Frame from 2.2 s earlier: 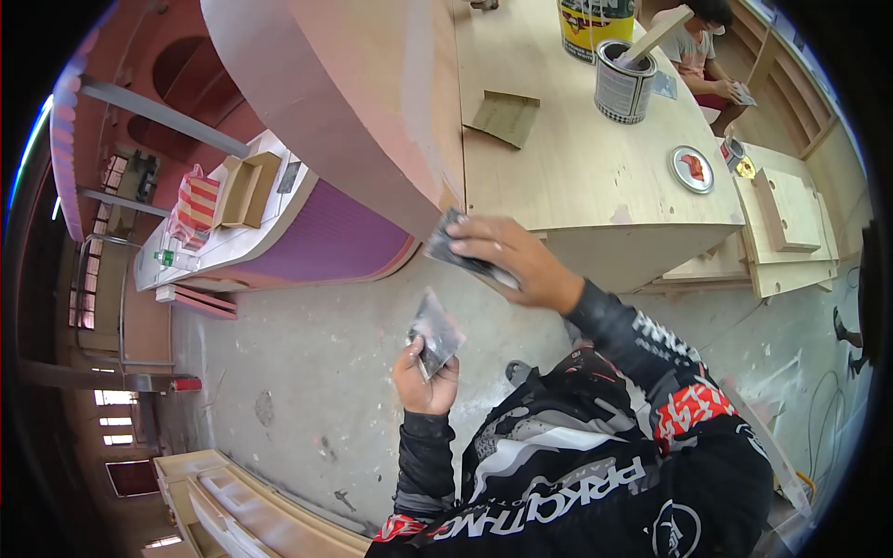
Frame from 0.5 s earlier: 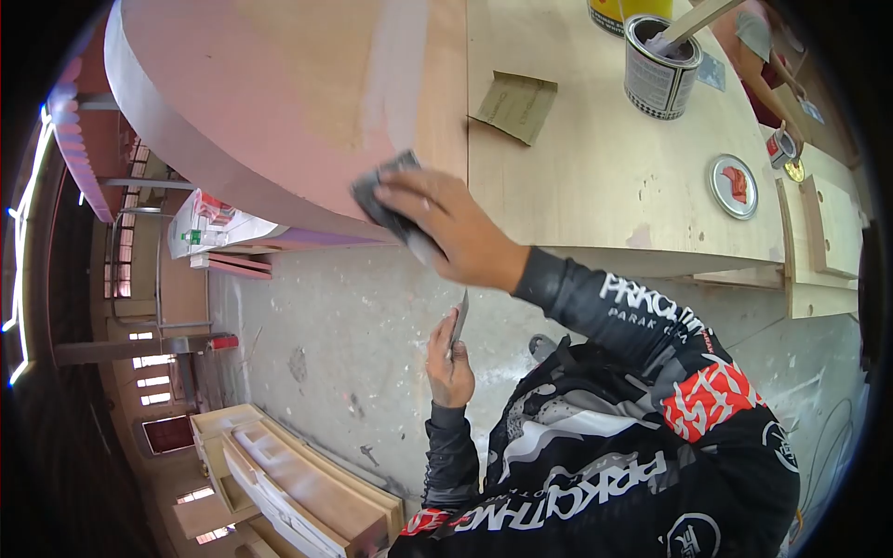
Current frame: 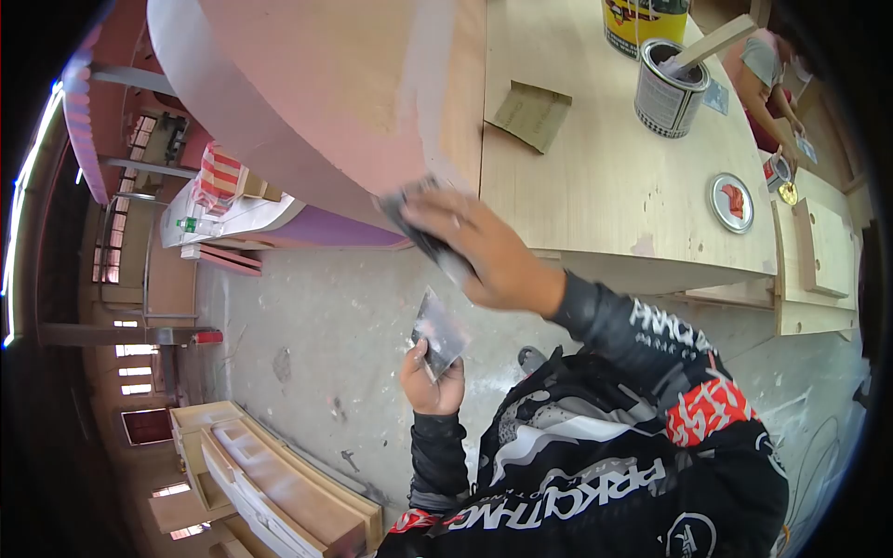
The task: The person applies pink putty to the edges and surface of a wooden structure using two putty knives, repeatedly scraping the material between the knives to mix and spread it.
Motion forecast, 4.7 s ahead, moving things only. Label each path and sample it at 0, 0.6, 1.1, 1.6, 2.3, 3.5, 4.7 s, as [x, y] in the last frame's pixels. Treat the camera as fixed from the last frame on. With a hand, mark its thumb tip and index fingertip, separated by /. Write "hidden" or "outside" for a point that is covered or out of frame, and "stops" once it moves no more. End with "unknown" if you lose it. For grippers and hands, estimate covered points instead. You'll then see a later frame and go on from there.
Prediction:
wide metal putty knife with pale grip edge: [421, 223] [511, 306] [463, 178] [456, 204] [473, 290] [503, 228] [518, 307]
wide metal putty knife with pink smears: [440, 335] [453, 299] [447, 344] [454, 323] [454, 330] [440, 352] [457, 307]
left hand: [416, 342]/[423, 322] [450, 348]/[455, 319] [451, 354]/[448, 324] [455, 337]/[447, 310] [434, 324]/[449, 311] [439, 365]/[436, 340] [460, 349]/[468, 326]
right hand: [452, 249]/[410, 209] [538, 292]/[499, 273] [484, 195]/[455, 160] [476, 233]/[451, 194] [514, 321]/[472, 302] [514, 241]/[508, 213] [536, 307]/[509, 287]

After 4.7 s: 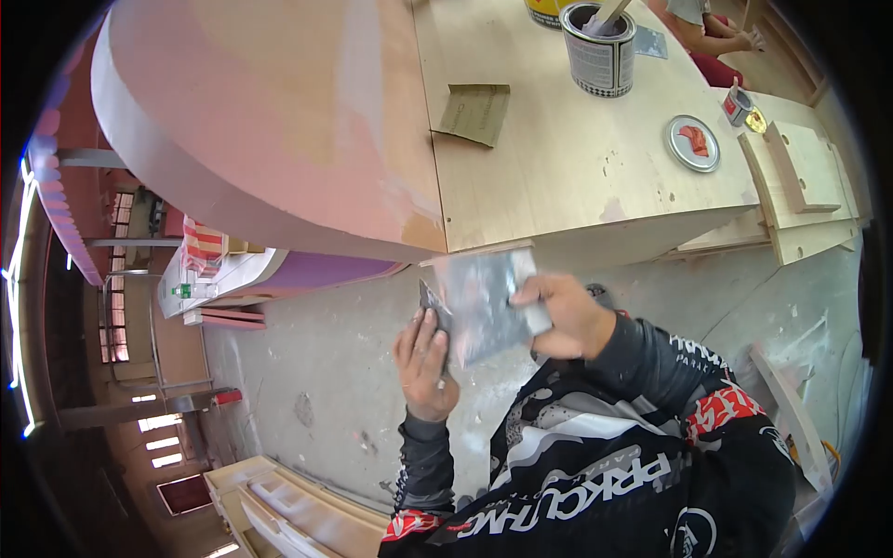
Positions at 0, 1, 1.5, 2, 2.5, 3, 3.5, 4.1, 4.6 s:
wide metal putty knife with pale grip edge: [491, 301] [376, 179] [428, 266] [488, 247] [539, 221] [524, 251] [520, 230] [528, 237] [447, 202]
wide metal putty knife with pink smears: [434, 315] [459, 342] [440, 345] [413, 350] [450, 302] [404, 305] [470, 326] [413, 285] [473, 355]
left hand: [447, 356]/[446, 331] [464, 356]/[450, 338] [431, 368]/[431, 354] [393, 380]/[390, 354] [417, 331]/[420, 312] [400, 343]/[382, 320] [446, 330]/[460, 314] [393, 317]/[382, 291] [456, 360]/[456, 344]
right hand: [507, 297]/[479, 285] [409, 206]/[374, 165] [463, 287]/[423, 266] [505, 262]/[500, 263] [532, 199]/[522, 210] [536, 227]/[530, 221] [526, 226]/[529, 212] [540, 237]/[522, 228] [466, 208]/[450, 192]

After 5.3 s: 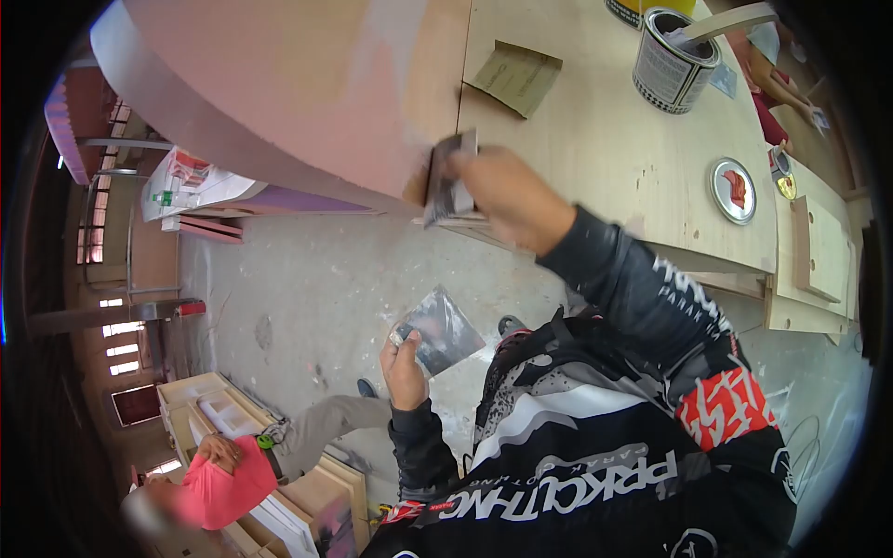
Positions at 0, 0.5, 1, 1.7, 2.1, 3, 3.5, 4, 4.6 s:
wide metal putty knife with pale grip edge: [449, 179] [453, 143] [420, 358] [472, 292] [559, 425] [625, 431] [582, 480] [650, 468] [716, 425]
wide metal putty knife with pink smears: [438, 332] [413, 344] [422, 342] [405, 372] [470, 360] [604, 445] [563, 442] [624, 518] [713, 431]
left hand: [412, 338]/[419, 320] [391, 348]/[398, 332] [394, 337]/[410, 327] [376, 374]/[391, 347] [438, 362]/[448, 351] [588, 445]/[594, 426] [566, 425]/[566, 429] [602, 518]/[623, 529] [686, 436]/[721, 445]
right hand: [443, 167]/[438, 172] [484, 157]/[435, 133] [458, 378]/[409, 370] [483, 308]/[463, 279] [580, 443]/[558, 424] [618, 442]/[636, 423] [589, 490]/[584, 483] [608, 485]/[614, 480] [729, 436]/[725, 420]

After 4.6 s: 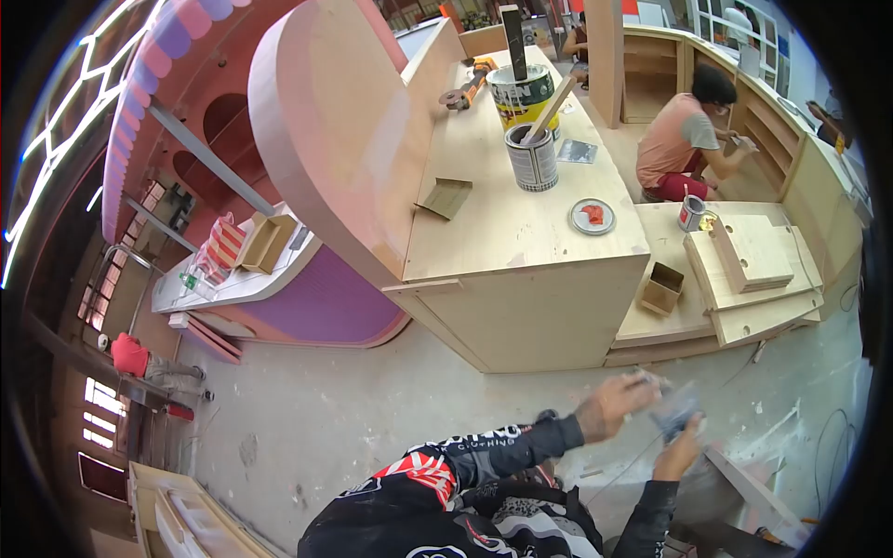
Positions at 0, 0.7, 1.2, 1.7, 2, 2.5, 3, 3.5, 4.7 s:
wide metal putty knife with pale grip edge: [675, 412] [656, 338] [665, 324] [677, 323] [676, 308] [624, 315] [447, 503] [371, 481] [315, 386]
wide metal putty knife with pink smears: [647, 386] [630, 346] [645, 327] [645, 313] [636, 304] [634, 347] [439, 444] [373, 496] [323, 382]
left hand: [627, 409]/[660, 390] [628, 359]/[642, 337] [653, 348]/[653, 318] [657, 327]/[650, 297] [641, 323]/[631, 291] [615, 375]/[625, 347] [456, 455]/[465, 454] [387, 499]/[385, 498] [312, 382]/[320, 381]
right hand: [693, 411]/[685, 405] [662, 339]/[654, 345] [677, 299]/[671, 313] [679, 286]/[677, 302] [682, 269]/[674, 284] [621, 334]/[625, 347] [489, 513]/[452, 516] [381, 486]/[361, 482] [326, 389]/[312, 382]

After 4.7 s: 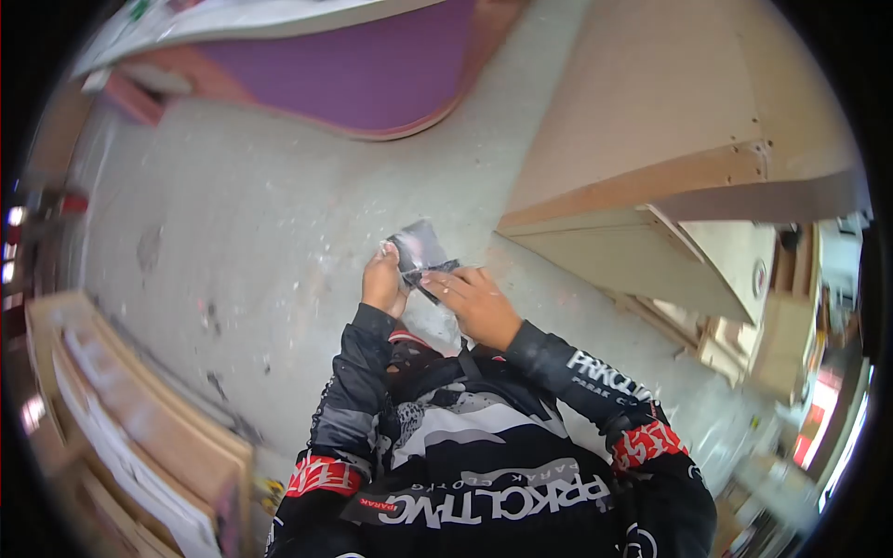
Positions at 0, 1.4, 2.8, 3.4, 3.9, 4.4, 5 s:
wide metal putty knife with pale grip edge: [438, 278] [435, 496] [411, 351] [391, 374] [447, 380] [412, 380] [505, 455]
wide metal putty knife with pink smears: [416, 248] [399, 522] [345, 352] [399, 220] [374, 253] [455, 377] [537, 388]
left hand: [390, 243]/[405, 242] [402, 501]/[422, 525] [341, 328]/[357, 359] [404, 215]/[409, 221] [380, 238]/[376, 255] [462, 361]/[463, 364] [558, 379]/[549, 377]
right hand: [465, 291]/[437, 271] [411, 487]/[405, 478] [378, 333]/[367, 336] [379, 382]/[403, 391] [465, 390]/[465, 387] [405, 378]/[410, 376] [482, 457]/[501, 452]

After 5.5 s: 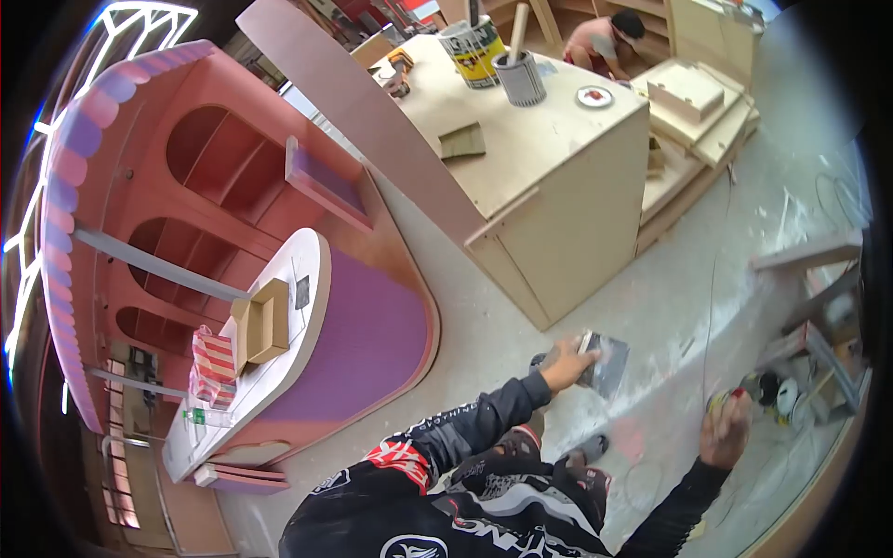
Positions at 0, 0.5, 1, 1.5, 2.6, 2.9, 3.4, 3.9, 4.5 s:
wide metal putty knife with pale grip edge: [731, 399] [607, 271] [624, 195] [626, 188] [606, 196] [571, 212] [540, 180] [567, 118] [534, 89]
wide metal putty knife with pink smears: [601, 363] [590, 237] [624, 207] [629, 200] [609, 212] [567, 228] [513, 188] [507, 115] [534, 91]
left hand: [600, 352]/[597, 350] [569, 252]/[577, 242] [413, 196]/[423, 155] [230, 46]/[231, 25] [369, 144]/[345, 140] [519, 301]/[529, 317] [497, 198]/[516, 186] [514, 115]/[506, 121] [539, 101]/[534, 94]
right hand: [744, 412]/[729, 409] [626, 277]/[607, 264] [638, 194]/[627, 196] [642, 184]/[631, 187] [620, 187]/[604, 185] [585, 199]/[570, 198] [556, 165]/[545, 167] [578, 121]/[555, 110] [538, 80]/[540, 93]

